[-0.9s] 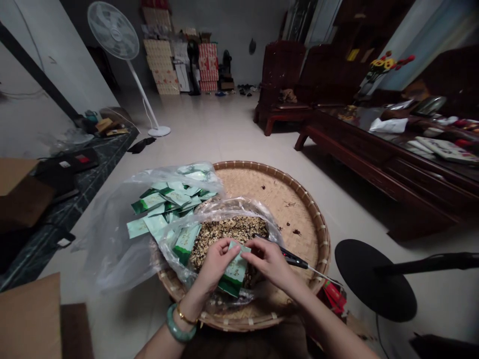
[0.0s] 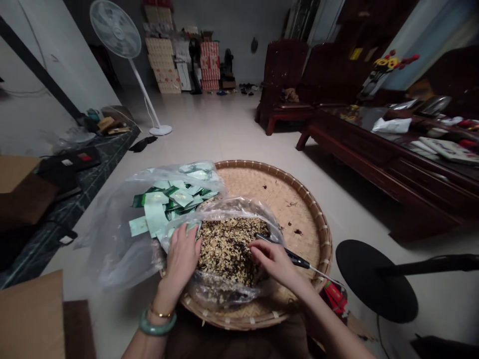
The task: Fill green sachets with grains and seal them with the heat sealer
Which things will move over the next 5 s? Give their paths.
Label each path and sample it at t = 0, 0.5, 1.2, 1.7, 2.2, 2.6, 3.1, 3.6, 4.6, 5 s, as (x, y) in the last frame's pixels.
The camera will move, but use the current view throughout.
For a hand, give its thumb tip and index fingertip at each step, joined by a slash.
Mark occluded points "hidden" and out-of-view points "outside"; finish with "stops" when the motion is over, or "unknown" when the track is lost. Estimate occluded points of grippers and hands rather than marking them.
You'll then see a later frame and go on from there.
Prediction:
black handheld heat sealer: (293, 258) (272, 247) (276, 254) (285, 255) stops
green sachet: hidden (191, 233) (195, 237) (193, 238) (223, 256) (228, 261) (229, 271) (233, 252) (229, 259) (220, 261)
left hand: (203, 237)/(202, 228) (195, 232)/(192, 228) (199, 239)/(197, 237) (195, 238)/(195, 241) (221, 253)/(221, 257) (226, 257)/(223, 262) (229, 265)/(224, 270) (229, 256)/(228, 259) (225, 269)/(230, 246) (223, 266)/(227, 251)
right hand: (251, 247)/(246, 248) (271, 252)/(266, 229) (255, 258)/(256, 234) (242, 259)/(238, 245) (235, 253)/(228, 242) (239, 254)/(230, 242) (243, 257)/(235, 251) (233, 259)/(238, 254) (224, 268)/(227, 277) (234, 263)/(226, 264)

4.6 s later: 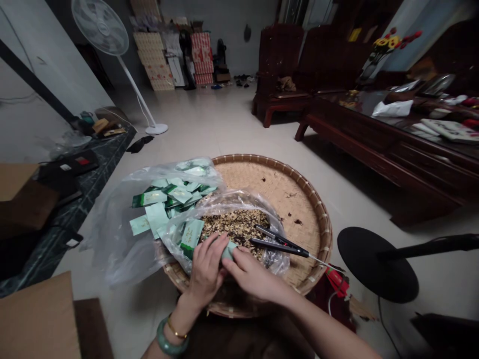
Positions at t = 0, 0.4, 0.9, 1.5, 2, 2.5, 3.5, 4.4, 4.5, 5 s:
green sachet: (228, 252) (219, 254) (198, 246) (195, 242) (204, 240) (222, 239) (217, 240) (216, 245) (216, 245) (199, 240)
handful of mixed grains: hidden hidden hidden hidden (234, 231) (246, 220) (229, 223) hidden hidden hidden
left hand: (225, 262)/(229, 240) (223, 259)/(226, 245) (203, 248)/(200, 237) (201, 244)/(198, 233) (209, 244)/(205, 231) (224, 245)/(220, 231) (223, 243)/(217, 226) (223, 248)/(217, 229) (222, 249)/(218, 231) (208, 241)/(204, 225)
right hand: (223, 261)/(228, 269) (233, 255)/(225, 257) (215, 257)/(217, 230) (208, 253)/(209, 232) (227, 218)/(227, 219) (252, 198)/(247, 205) (242, 210)/(225, 214) (225, 248)/(216, 223) (224, 252)/(215, 232) (243, 262)/(228, 248)

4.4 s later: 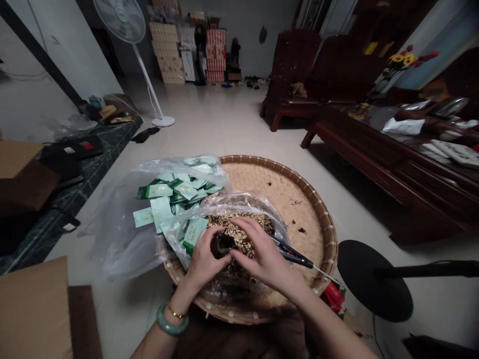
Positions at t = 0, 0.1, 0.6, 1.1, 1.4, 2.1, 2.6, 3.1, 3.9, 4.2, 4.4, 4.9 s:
green sachet: (222, 245) (222, 247) (204, 239) (201, 237) (204, 239) (225, 238) (218, 236) (226, 238) (229, 241) (223, 243) stops
left hand: (228, 250)/(224, 229) (227, 250)/(224, 231) (213, 240)/(210, 224) (211, 237)/(207, 221) (214, 240)/(209, 221) (227, 245)/(226, 219) (226, 241)/(221, 218) (228, 239)/(228, 223) (235, 246)/(233, 235) (230, 245)/(229, 229) (222, 249)/(226, 241) (219, 248)/(222, 246)
right hand: (234, 251)/(227, 224) (232, 255)/(224, 233) (247, 266)/(233, 250) (232, 258)/(224, 235) (225, 256)/(219, 243) (238, 230)/(234, 226) (230, 236)/(218, 229) (237, 235)/(233, 238) (248, 220)/(245, 219) (231, 246)/(228, 239) (230, 247)/(230, 244) (231, 246)/(232, 244)

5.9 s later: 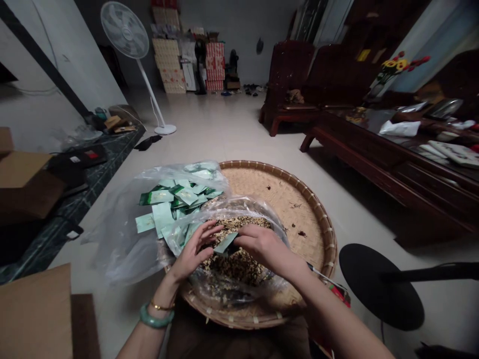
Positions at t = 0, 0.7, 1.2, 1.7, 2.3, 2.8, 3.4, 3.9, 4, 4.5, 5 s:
black handheld heat sealer: (308, 265) (308, 265) (308, 265) (308, 265) (308, 265) (283, 245) (299, 254) stops
green sachet: (226, 242) (244, 251) (244, 259) (242, 270) (242, 264) (238, 254) (240, 265) (239, 263) (239, 263) (243, 259) (244, 268)
left hand: (217, 252)/(218, 225) (242, 270)/(239, 254) (242, 250)/(241, 249) (245, 249)/(237, 249) (252, 263)/(246, 259) (250, 254)/(247, 245) (246, 271)/(250, 245) (239, 268)/(249, 244) (238, 268)/(249, 243) (251, 269)/(248, 255) (254, 261)/(249, 257)
right hand: (240, 242)/(232, 247) (255, 240)/(262, 253) (247, 250)/(247, 244) (244, 248)/(243, 248) (244, 245)/(243, 248) (270, 245)/(267, 238) (253, 272)/(246, 267) (246, 274)/(240, 270) (243, 276)/(241, 273) (250, 254)/(250, 250) (246, 249)/(249, 252)

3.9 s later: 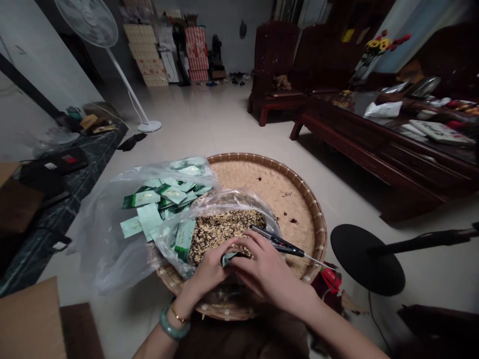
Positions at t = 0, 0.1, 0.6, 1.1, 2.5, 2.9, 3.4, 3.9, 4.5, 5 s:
black handheld heat sealer: (280, 244) (280, 244) (280, 244) (280, 244) (253, 245) (252, 242) (256, 236) (258, 233) (288, 252) (288, 252)
green sachet: (230, 258) (230, 258) (234, 254) (235, 263) (238, 264) (238, 263) (238, 258) (237, 256) (234, 262) (174, 212)
left hand: (232, 262)/(240, 238) (230, 262)/(240, 237) (242, 263)/(239, 249) (244, 254)/(241, 250) (249, 261)/(249, 252) (250, 261)/(247, 256) (248, 260)/(245, 257) (248, 257)/(243, 252) (237, 237)/(236, 243) (162, 224)/(174, 219)
right hand: (236, 268)/(231, 265) (234, 271)/(232, 268) (240, 248)/(240, 244) (236, 244)/(240, 246) (251, 255)/(247, 240) (252, 250)/(247, 240) (258, 241)/(252, 236) (259, 239)/(258, 234) (238, 240)/(242, 242) (250, 228)/(247, 229)

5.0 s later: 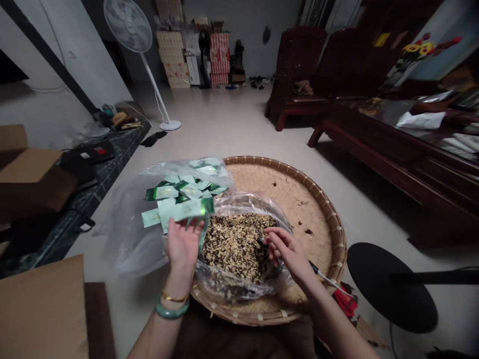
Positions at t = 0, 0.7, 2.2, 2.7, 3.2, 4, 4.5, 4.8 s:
black handheld heat sealer: (311, 266) (277, 246) (301, 255) stops
green sachet: (192, 208) (175, 200) stops
green sachet: hidden (200, 229) (215, 240) (236, 264) (249, 245) (244, 257) (247, 253) (246, 251)
green sachet: hidden hidden (204, 249) (210, 236) stops
left hand: (182, 219)/(192, 215) (207, 230)/(201, 218) (210, 240)/(210, 241) (233, 252)/(229, 253) (231, 248)/(225, 226) (241, 263)/(247, 242) (241, 259)/(248, 240) (239, 259)/(247, 240)
right hand: (267, 233)/(263, 234) (270, 248)/(269, 231) (230, 245)/(225, 226) (243, 246)/(241, 241) (257, 250)/(257, 259) (251, 249)/(245, 267) (256, 249)/(243, 257) (255, 249)/(244, 255)

